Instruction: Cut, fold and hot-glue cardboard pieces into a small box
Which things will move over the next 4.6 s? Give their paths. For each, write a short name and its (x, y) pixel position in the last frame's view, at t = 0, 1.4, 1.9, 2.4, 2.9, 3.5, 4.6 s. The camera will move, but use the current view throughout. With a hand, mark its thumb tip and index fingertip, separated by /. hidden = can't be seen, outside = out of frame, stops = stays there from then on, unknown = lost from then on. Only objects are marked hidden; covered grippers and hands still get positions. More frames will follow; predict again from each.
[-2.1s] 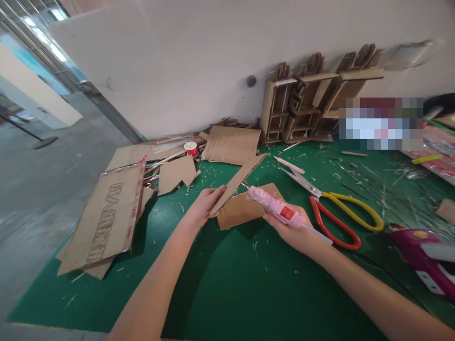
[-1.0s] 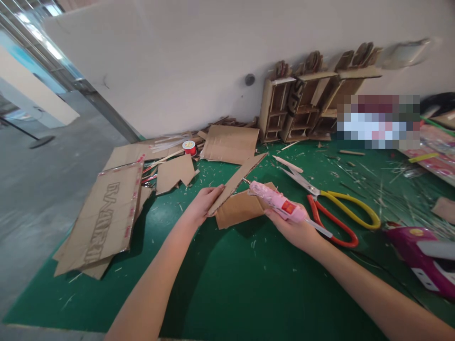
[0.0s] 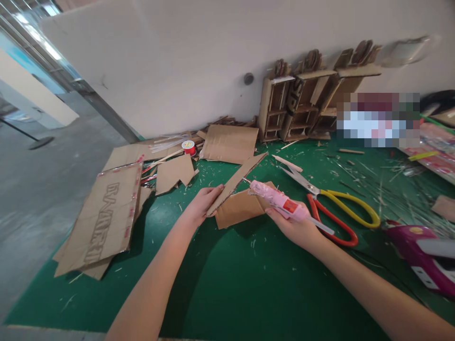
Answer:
pink hot glue gun: (280, 201) (287, 195) (288, 196) (294, 191) (296, 190) (289, 194) (302, 185)
right hand: (266, 208)/(268, 212) (271, 203)/(278, 212) (271, 204)/(278, 213) (275, 199)/(278, 208) (277, 197)/(285, 212) (272, 201)/(281, 214) (284, 191)/(288, 206)

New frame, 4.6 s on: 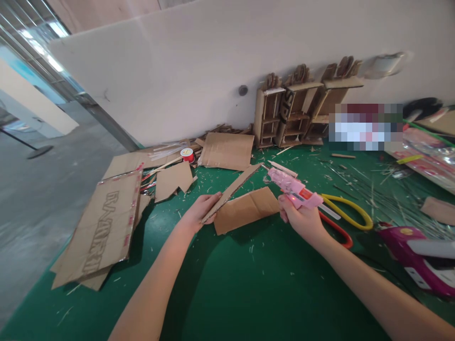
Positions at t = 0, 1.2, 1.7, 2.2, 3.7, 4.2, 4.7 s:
pink hot glue gun: (295, 189) (295, 189) (295, 189) (318, 153) (307, 156) stops
narrow cardboard panel: (231, 191) (231, 191) (231, 191) (227, 183) (243, 187) stops
left hand: (224, 192)/(219, 206) (225, 192)/(220, 206) (225, 192)/(220, 206) (211, 185)/(210, 196) (225, 189)/(221, 190) stops
right hand: (279, 196)/(284, 210) (279, 196)/(278, 202) (279, 196)/(279, 203) (304, 170)/(307, 172) unknown

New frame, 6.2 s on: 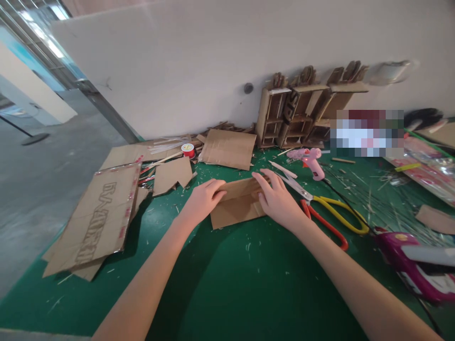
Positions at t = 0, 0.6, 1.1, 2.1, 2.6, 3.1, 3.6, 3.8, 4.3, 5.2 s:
narrow cardboard panel: (240, 188) (241, 188) (240, 187) (235, 165) (225, 172) (223, 171) (236, 170) (252, 178) (243, 178) (244, 185)
wide cardboard panel: (240, 209) (241, 210) (239, 210) (258, 170) (252, 172) (251, 171) (256, 164) (265, 147) (247, 145) (236, 153)
left hand: (225, 192)/(228, 187) (224, 193)/(228, 188) (224, 193)/(227, 187) (228, 189)/(226, 181) (229, 187)/(228, 192) (229, 186)/(228, 190) (243, 199)/(223, 169) (252, 213)/(226, 168) (258, 211)/(228, 171) (243, 191)/(232, 161)
right hand: (262, 191)/(253, 175) (263, 193)/(253, 175) (261, 193)/(254, 175) (254, 187)/(250, 183) (246, 188)/(245, 193) (247, 188)/(247, 194) (253, 178)/(251, 174) (256, 178)/(253, 173) (259, 177)/(258, 165) (238, 194)/(227, 182)

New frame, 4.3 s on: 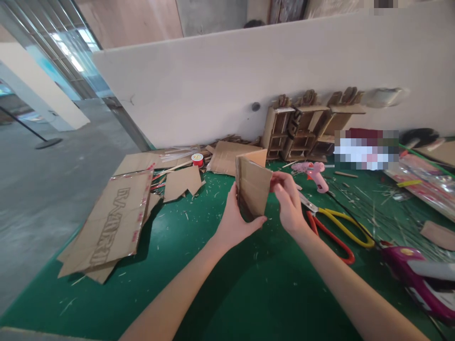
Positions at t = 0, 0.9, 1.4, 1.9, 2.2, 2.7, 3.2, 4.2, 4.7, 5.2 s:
narrow cardboard panel: (253, 188) (255, 195) (254, 193) (255, 191) (252, 190) (255, 191) (250, 187) (242, 182) (218, 197) (218, 203)
wide cardboard panel: (257, 158) (248, 165) (248, 164) (250, 162) (250, 163) (253, 162) (253, 164) (250, 164) (240, 183) (242, 190)
left hand: (267, 219)/(238, 181) (255, 199)/(244, 172) (258, 201)/(247, 173) (261, 200)/(248, 173) (257, 199)/(247, 174) (242, 194)/(247, 173) (257, 222)/(240, 183) (255, 218)/(237, 183) (226, 212)/(225, 193) (218, 216)/(221, 201)
right hand: (268, 187)/(267, 177) (249, 203)/(239, 191) (248, 200)/(239, 192) (248, 198)/(241, 188) (247, 198)/(238, 188) (248, 196)/(243, 184) (245, 195)/(240, 185) (237, 195)/(237, 184) (323, 176)/(354, 168) unknown

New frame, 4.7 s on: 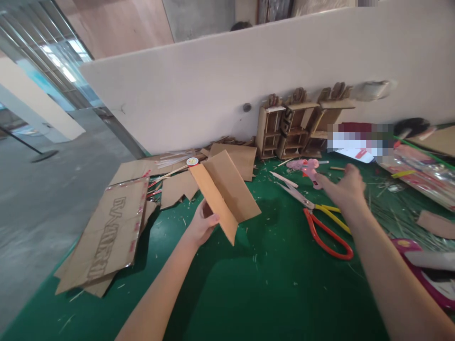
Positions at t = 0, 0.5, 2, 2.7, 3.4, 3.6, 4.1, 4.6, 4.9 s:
pink hot glue gun: (305, 168) hidden (246, 175) (247, 179) (249, 197) (249, 201) (249, 206) (249, 214) (250, 218)
narrow cardboard panel: (213, 201) (214, 207) (223, 211) (224, 212) (222, 209) (221, 209) (220, 209) (218, 207) (215, 206)
wide cardboard panel: (234, 186) (237, 193) (244, 205) (242, 206) (240, 182) (239, 183) (239, 184) (236, 186) (234, 186)
left hand: (221, 216)/(220, 197) (213, 221)/(217, 205) (230, 234)/(231, 202) (230, 234)/(231, 203) (229, 232)/(229, 202) (228, 231)/(228, 200) (228, 230)/(229, 199) (227, 227)/(227, 201) (225, 224)/(223, 201)

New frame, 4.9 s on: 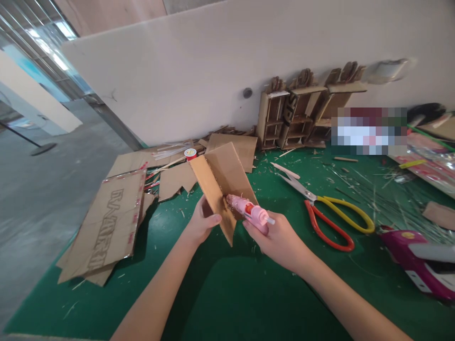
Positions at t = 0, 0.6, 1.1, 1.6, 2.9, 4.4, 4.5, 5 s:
pink hot glue gun: (249, 210) (253, 220) (255, 224) (255, 225) (253, 224) (258, 218) (256, 217) (259, 189)
narrow cardboard panel: (213, 198) (206, 193) (201, 192) (196, 189) (198, 192) (209, 193) (211, 194) (226, 203)
wide cardboard panel: (232, 177) (226, 176) (221, 174) (213, 171) (219, 173) (226, 174) (227, 174) (242, 172)
left hand: (223, 217)/(221, 193) (217, 213)/(213, 192) (212, 210)/(210, 190) (207, 205)/(205, 189) (209, 209)/(207, 191) (223, 221)/(216, 189) (224, 221)/(217, 190) (235, 234)/(231, 197)
right hand: (247, 221)/(257, 233) (252, 230)/(266, 242) (256, 235)/(269, 246) (256, 236)/(269, 247) (253, 235)/(264, 245) (258, 228)/(268, 237) (257, 228)/(266, 236) (256, 204)/(262, 212)

